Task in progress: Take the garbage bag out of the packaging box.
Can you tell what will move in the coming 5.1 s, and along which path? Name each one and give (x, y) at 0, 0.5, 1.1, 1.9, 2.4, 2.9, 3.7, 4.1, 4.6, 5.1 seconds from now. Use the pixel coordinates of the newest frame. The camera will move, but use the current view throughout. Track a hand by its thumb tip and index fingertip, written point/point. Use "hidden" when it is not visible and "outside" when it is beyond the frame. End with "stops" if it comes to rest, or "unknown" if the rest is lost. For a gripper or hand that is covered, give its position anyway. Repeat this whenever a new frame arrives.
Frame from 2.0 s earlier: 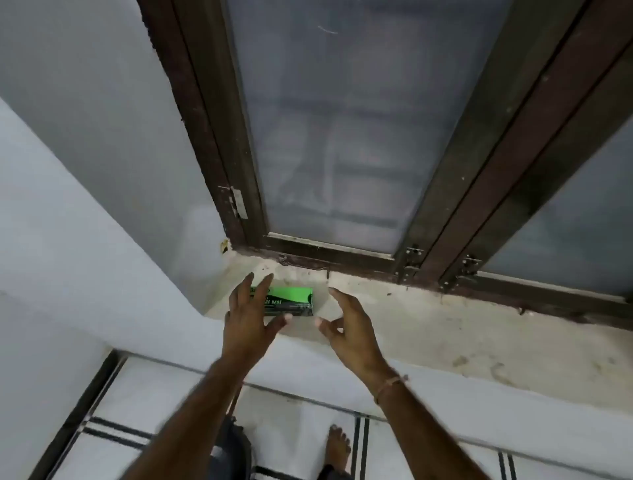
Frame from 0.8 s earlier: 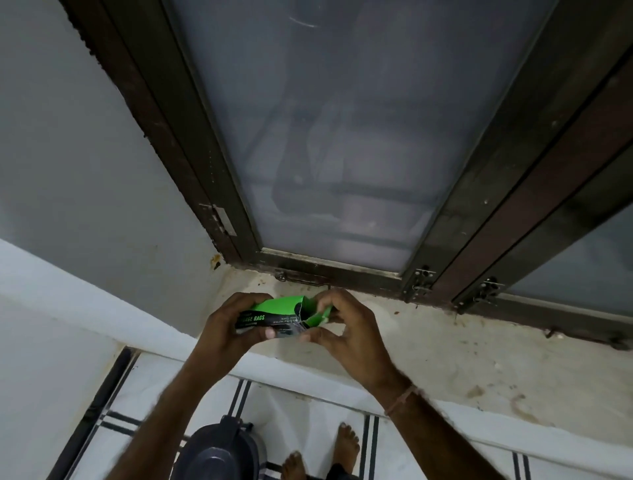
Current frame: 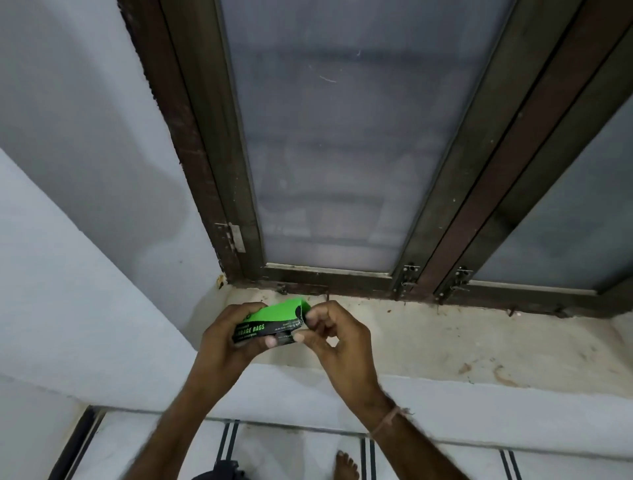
green and black garbage bag box: (271, 323) (274, 326) (280, 279) (285, 321) (278, 320) stops
roll of black garbage bags: hidden hidden (321, 302) (357, 317) (323, 316) (301, 376) (249, 413) (244, 430) (251, 448) (246, 438)
single black garbage bag: hidden hidden hidden hidden hidden (328, 364) (290, 402) (291, 413) (292, 430) (298, 424)
left hand: (278, 342)/(267, 310) (272, 335)/(277, 302) (275, 293)/(281, 260) (272, 338)/(279, 308) (320, 305)/(321, 299) (293, 339)/(316, 339) (256, 386)/(279, 375) (250, 395)/(276, 385) (241, 399)/(273, 394) (237, 396)/(272, 391)
right hand: (296, 331)/(306, 323) (314, 333)/(313, 337) (336, 307)/(334, 302) (371, 321)/(361, 310) (331, 313)/(322, 309) (331, 327)/(322, 329) (291, 368)/(290, 383) (301, 371)/(291, 374) (275, 393)/(281, 405) (291, 389)/(291, 405)

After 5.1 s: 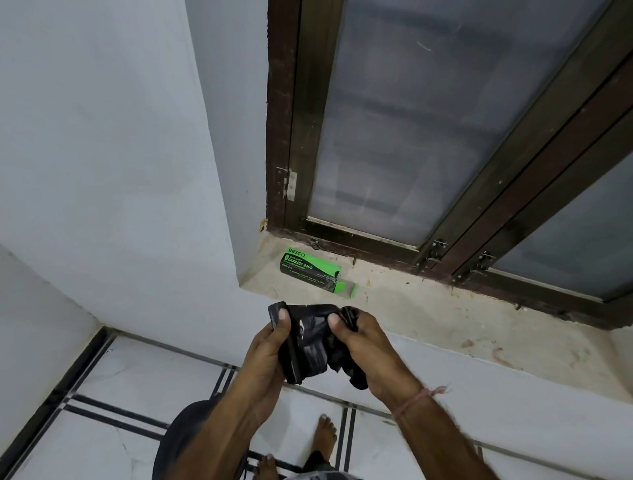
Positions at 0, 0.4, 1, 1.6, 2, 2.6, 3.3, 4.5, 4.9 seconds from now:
green and black garbage bag box: (311, 270) (311, 270) (311, 270) (311, 270) (311, 270) (317, 268) (331, 266) (337, 271) (334, 274)
roll of black garbage bags: (286, 343) (295, 352) (296, 346) (297, 336) (339, 305) (364, 280) hidden hidden hidden
single black garbage bag: (329, 342) (332, 354) (346, 352) (366, 361) (377, 345) (396, 307) (390, 271) (387, 288) (387, 289)
left hand: (285, 307)/(309, 315) (299, 319)/(319, 326) (280, 311)/(299, 321) (279, 307)/(305, 311) (325, 292)/(321, 287) (316, 289)/(317, 261) (341, 277)/(326, 256) (350, 281)/(329, 261) (345, 284)/(326, 264)
right hand: (328, 314)/(324, 328) (317, 322)/(323, 345) (350, 310)/(345, 316) (353, 311)/(346, 336) (355, 307)/(344, 301) (380, 281)/(377, 275) (370, 267)/(374, 260) (381, 263)/(372, 269) (385, 259)/(365, 265)

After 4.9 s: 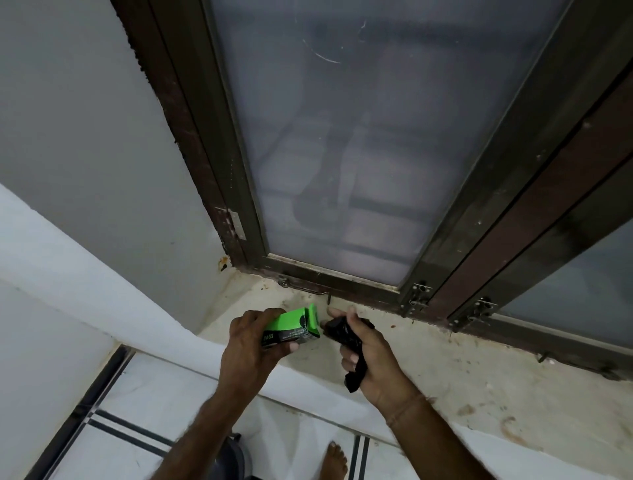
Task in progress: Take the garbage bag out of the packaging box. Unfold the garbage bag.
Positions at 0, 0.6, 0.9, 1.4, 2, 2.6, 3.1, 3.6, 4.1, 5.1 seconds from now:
green and black garbage bag box: (287, 328) (291, 329) (282, 325) (273, 327) stops
single black garbage bag: (351, 346) (340, 346) (338, 347) (325, 387) (207, 446) outside outside outside outside outside
left hand: (297, 342)/(283, 313) (301, 348)/(292, 314) (287, 342)/(283, 309) (302, 353)/(297, 362) (175, 424)/(175, 440) outside outside outside outside unknown
right hand: (349, 310)/(328, 315) (317, 331)/(318, 317) (325, 327)/(321, 323) (332, 338)/(303, 348) (221, 410)/(217, 418) outside outside outside outside outside

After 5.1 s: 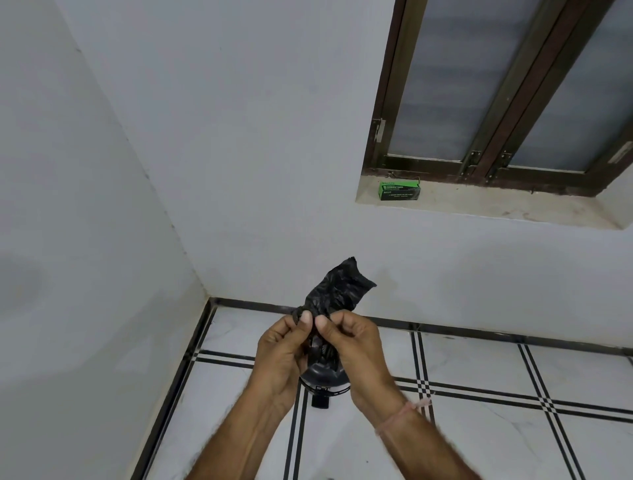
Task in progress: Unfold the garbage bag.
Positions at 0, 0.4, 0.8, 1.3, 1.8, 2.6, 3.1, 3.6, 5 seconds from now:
single black garbage bag: (330, 305) (324, 339) (323, 336) (321, 329) (308, 299) (312, 319) (284, 297) (285, 308) (299, 326)
left hand: (312, 317)/(314, 330) (273, 314)/(286, 317) (285, 305)/(301, 326) (310, 286)/(309, 288) (268, 251)/(285, 265) (281, 271)/(285, 283) (245, 265)/(254, 276) (213, 277)/(222, 285) (291, 306)/(296, 316)
right hand: (318, 319)/(319, 333) (353, 310)/(346, 317) (360, 307)/(351, 316) (338, 272)/(332, 295) (330, 283)/(330, 296) (314, 288)/(316, 301) (331, 306)/(330, 288) (356, 291)/(366, 307) (297, 310)/(300, 321)

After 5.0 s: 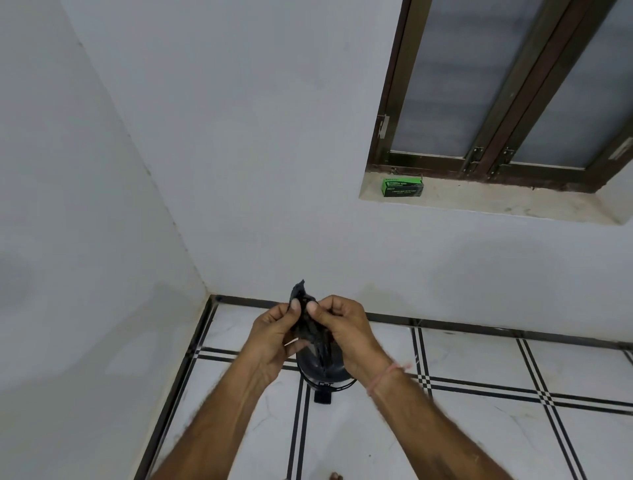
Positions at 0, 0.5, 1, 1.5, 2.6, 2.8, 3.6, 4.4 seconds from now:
single black garbage bag: (311, 322) (315, 329) (331, 344) (331, 343) (340, 335) (338, 329) (335, 334) (340, 327)
left hand: (302, 302)/(307, 312) (278, 306)/(298, 315) (285, 328)/(290, 339) (282, 332)/(290, 338) (293, 338)/(294, 342) (264, 330)/(269, 331) (262, 290)/(283, 311) (263, 336)/(262, 321)
right hand: (308, 306)/(312, 317) (357, 303)/(356, 298) (369, 303)/(359, 300) (379, 312)/(372, 312) (398, 293)/(390, 285) (395, 295)/(388, 289) (400, 296)/(390, 295) (399, 295)/(390, 294)

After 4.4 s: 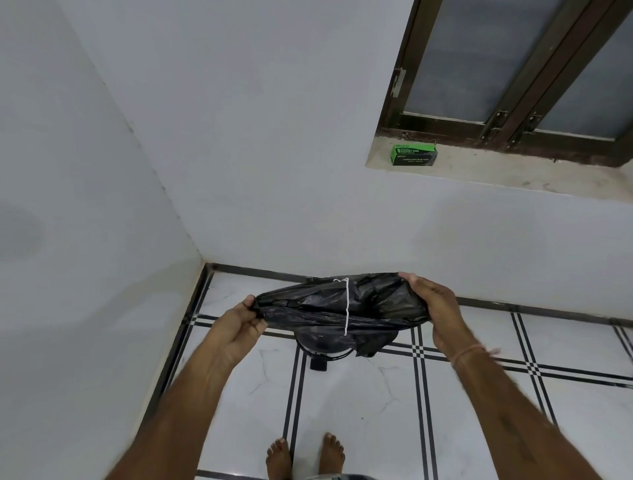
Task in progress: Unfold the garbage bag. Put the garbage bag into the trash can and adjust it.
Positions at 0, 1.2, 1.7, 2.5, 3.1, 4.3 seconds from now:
single black garbage bag: (343, 310) (320, 294) (320, 227) (290, 324) (287, 259) (312, 313)
left hand: (260, 317)/(259, 302) (291, 290)/(289, 292) (248, 194)/(277, 205) (225, 299)/(246, 303) (221, 236)/(241, 242) (284, 298)/(296, 302)
right hand: (409, 277)/(399, 275) (364, 268)/(356, 284) (373, 189)/(369, 172) (336, 300)/(330, 305) (330, 229)/(320, 238) (340, 297)/(331, 307)

